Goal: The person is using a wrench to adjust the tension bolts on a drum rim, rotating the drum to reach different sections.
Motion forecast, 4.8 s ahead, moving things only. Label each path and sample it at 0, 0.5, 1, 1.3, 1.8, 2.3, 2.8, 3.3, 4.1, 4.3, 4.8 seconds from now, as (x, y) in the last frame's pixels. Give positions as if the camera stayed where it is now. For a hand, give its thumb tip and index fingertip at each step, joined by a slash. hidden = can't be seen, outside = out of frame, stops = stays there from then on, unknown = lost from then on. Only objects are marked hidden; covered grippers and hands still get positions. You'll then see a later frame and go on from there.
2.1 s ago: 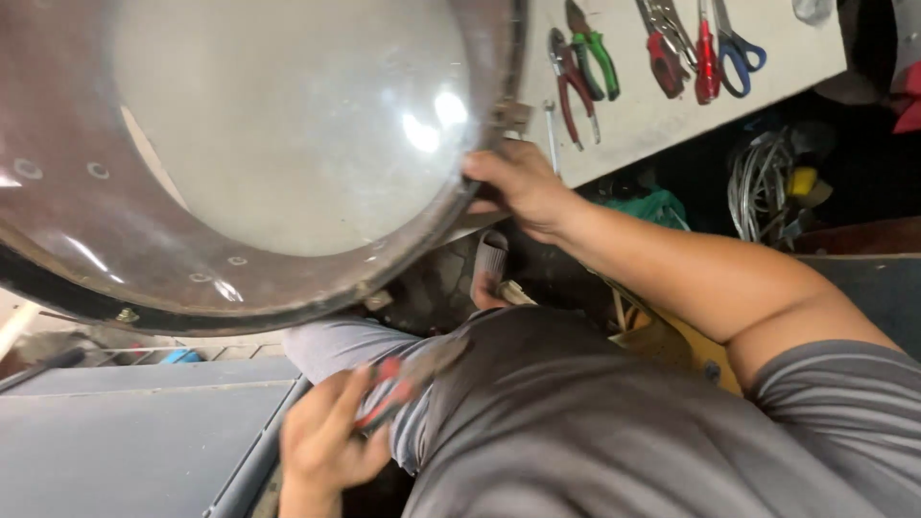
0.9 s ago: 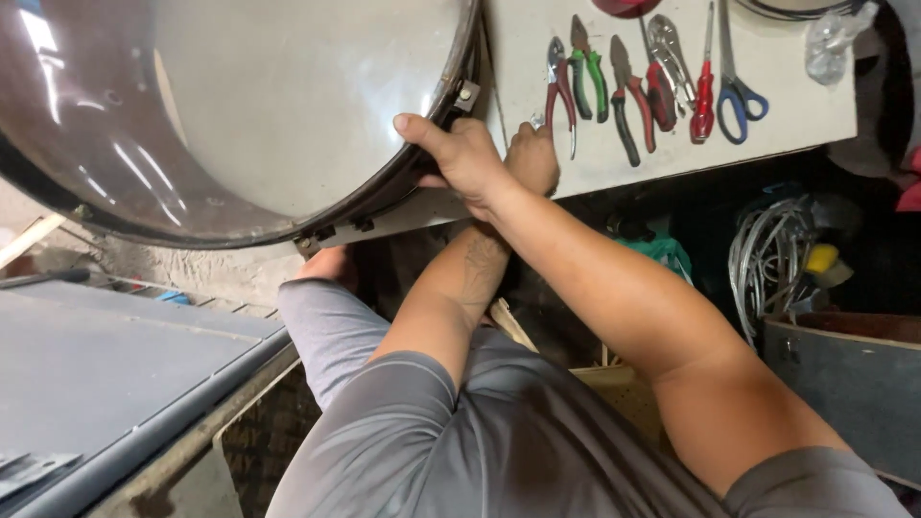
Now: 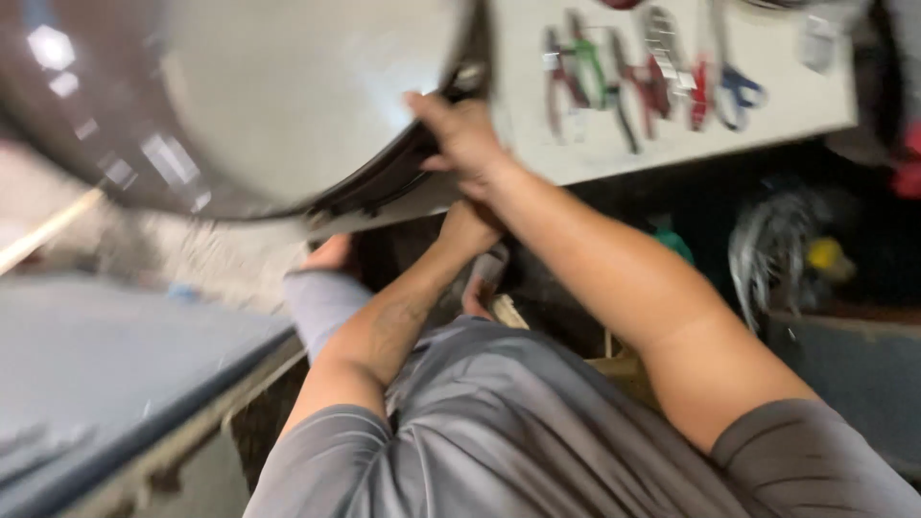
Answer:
drum with clear head and black rim: (252, 83) (292, 153) (293, 155) (293, 154) (295, 143) stops
silver combination wrench: (430, 203) (330, 278) (364, 258) (343, 275) (267, 262) (345, 263) (283, 255) (298, 265) (268, 251) (305, 281) (357, 233)
left hand: (495, 205)/(489, 205) (321, 273)/(320, 264) (331, 247)/(338, 236) (321, 252)/(325, 244) (266, 266)/(264, 261) (322, 250)/(335, 241) (283, 260)/(292, 251) (298, 278)/(311, 261) (263, 257)/(260, 274) (293, 271)/(305, 256) (323, 229)/(341, 223)
right hand: (405, 92)/(431, 111) (402, 112)/(400, 112) (404, 118)/(401, 113) (402, 117)/(400, 111) (401, 115)/(398, 112) (397, 118)/(398, 118) (398, 116)/(402, 123) stops

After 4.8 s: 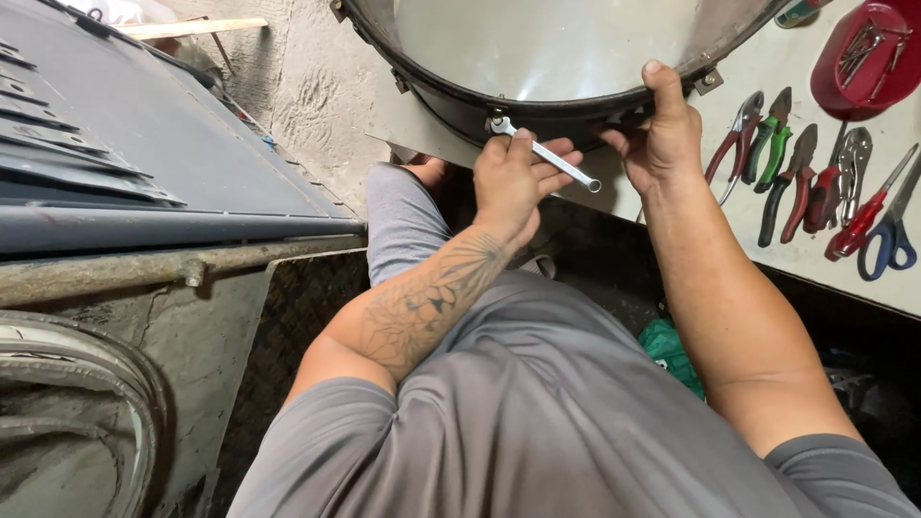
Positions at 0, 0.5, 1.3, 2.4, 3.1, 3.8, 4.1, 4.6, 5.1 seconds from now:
silver combination wrench: (545, 154) (475, 125) (529, 175) (513, 179) (507, 187) (477, 131) (484, 180) (532, 173) (473, 133)
left hand: (520, 135)/(531, 141) (473, 131)/(454, 141) (513, 144)/(518, 148) (505, 144)/(508, 150) (501, 148)/(510, 155) (471, 133)/(466, 139) (486, 156)/(494, 156) (513, 141)/(522, 144) (470, 145)/(475, 135)

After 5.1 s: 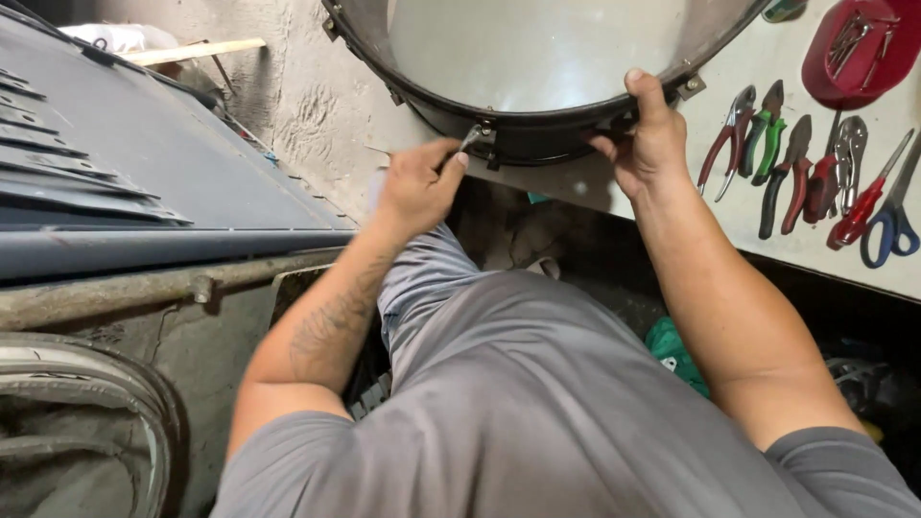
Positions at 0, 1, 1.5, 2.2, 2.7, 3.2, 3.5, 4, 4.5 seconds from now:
silver combination wrench: (460, 148) (502, 191) (455, 147) (479, 190) (479, 189) (535, 159) (468, 160) (482, 190) (486, 184)
left hand: (458, 160)/(462, 150) (491, 159)/(512, 159) (452, 157)/(448, 142) (482, 153)/(494, 172) (472, 164)/(481, 162) (506, 144)/(518, 149) (471, 157)/(474, 163) (476, 173)/(480, 168) (482, 155)/(485, 156)

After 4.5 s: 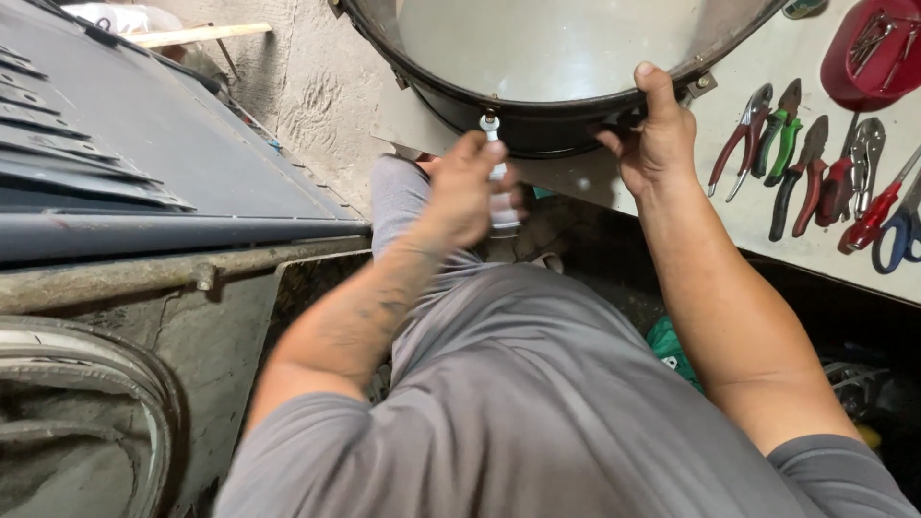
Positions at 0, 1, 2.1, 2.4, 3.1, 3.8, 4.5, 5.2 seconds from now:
drum with clear head and black rim: (547, 52) (548, 40) outside outside outside outside outside (555, 41)
silver combination wrench: (498, 174) (526, 156) (362, 82) (365, 60) (377, 71) (377, 54) (445, 108) (516, 164)
left hand: (496, 144)/(498, 145) (504, 142)/(515, 143) (377, 66)/(379, 80) (405, 54)/(395, 74) (416, 66)/(399, 95) (421, 60)/(390, 52) (392, 35)/(368, 11) (457, 147)/(464, 138)
right hand: (651, 74)/(627, 88) (642, 73)/(618, 90) (594, 57)/(595, 70) (628, 78)/(609, 84) (710, 49)/(715, 36) (695, 58)/(705, 37) (680, 77)/(706, 68) (656, 66)/(610, 124)

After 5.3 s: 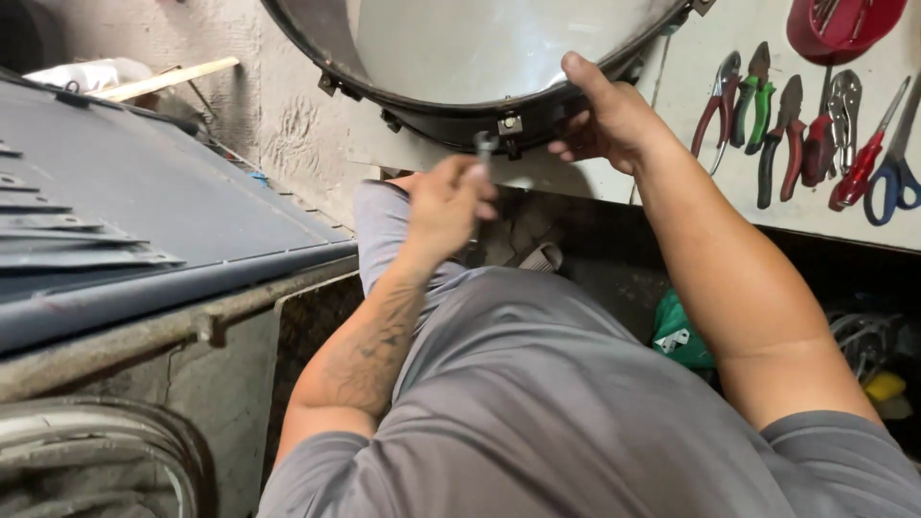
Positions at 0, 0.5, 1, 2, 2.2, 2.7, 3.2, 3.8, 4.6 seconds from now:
drum with clear head and black rim: (482, 52) (482, 57) (488, 60) (481, 43) (485, 36) (492, 38) (489, 41) (503, 45) (509, 41)
silver combination wrench: (482, 170) (541, 165) (502, 162) (427, 155) (428, 157) (421, 155) (419, 156) (439, 176) (434, 186)
left hand: (472, 169)/(479, 164) (517, 148)/(520, 146) (396, 123)/(376, 135) (450, 149)/(428, 144) (451, 145)/(434, 150) (452, 144)/(430, 135) (442, 142)/(428, 132) (436, 166)/(442, 160) (435, 148)/(438, 157)
right hand: (575, 58)/(555, 107) (566, 67)/(554, 122) (578, 98)/(598, 95) (531, 107)/(540, 97) (529, 112)/(541, 102) (530, 99)/(544, 90) (525, 98)/(540, 90) (546, 106)/(543, 84) (549, 110)/(541, 84)

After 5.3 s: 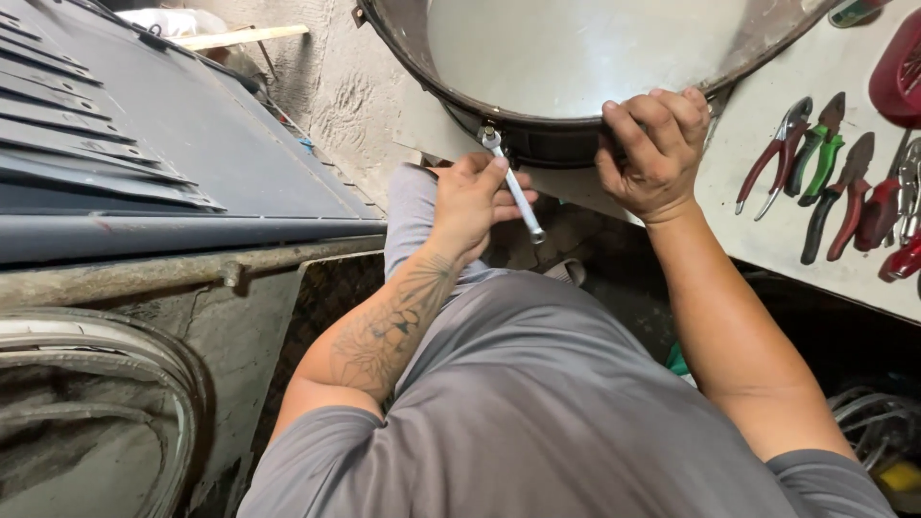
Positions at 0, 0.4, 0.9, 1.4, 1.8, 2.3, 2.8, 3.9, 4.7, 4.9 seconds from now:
silver combination wrench: (514, 186) (489, 188) (473, 184) (501, 186) (457, 142) (523, 179) (455, 138) (475, 191) (459, 144) (488, 193)
left hand: (499, 161)/(503, 163) (488, 155)/(491, 155) (473, 167)/(476, 163) (493, 154)/(496, 153) (462, 148)/(453, 146) (499, 149)/(500, 151) (458, 150)/(449, 146) (473, 167)/(471, 161) (461, 154)/(452, 150) (482, 169)/(479, 167)
right hand: (606, 131)/(602, 106) (605, 134)/(602, 109) (603, 136)/(601, 108) (603, 136)/(600, 109) (592, 139)/(594, 107) (592, 139)/(595, 107) (591, 140)/(595, 108) stops

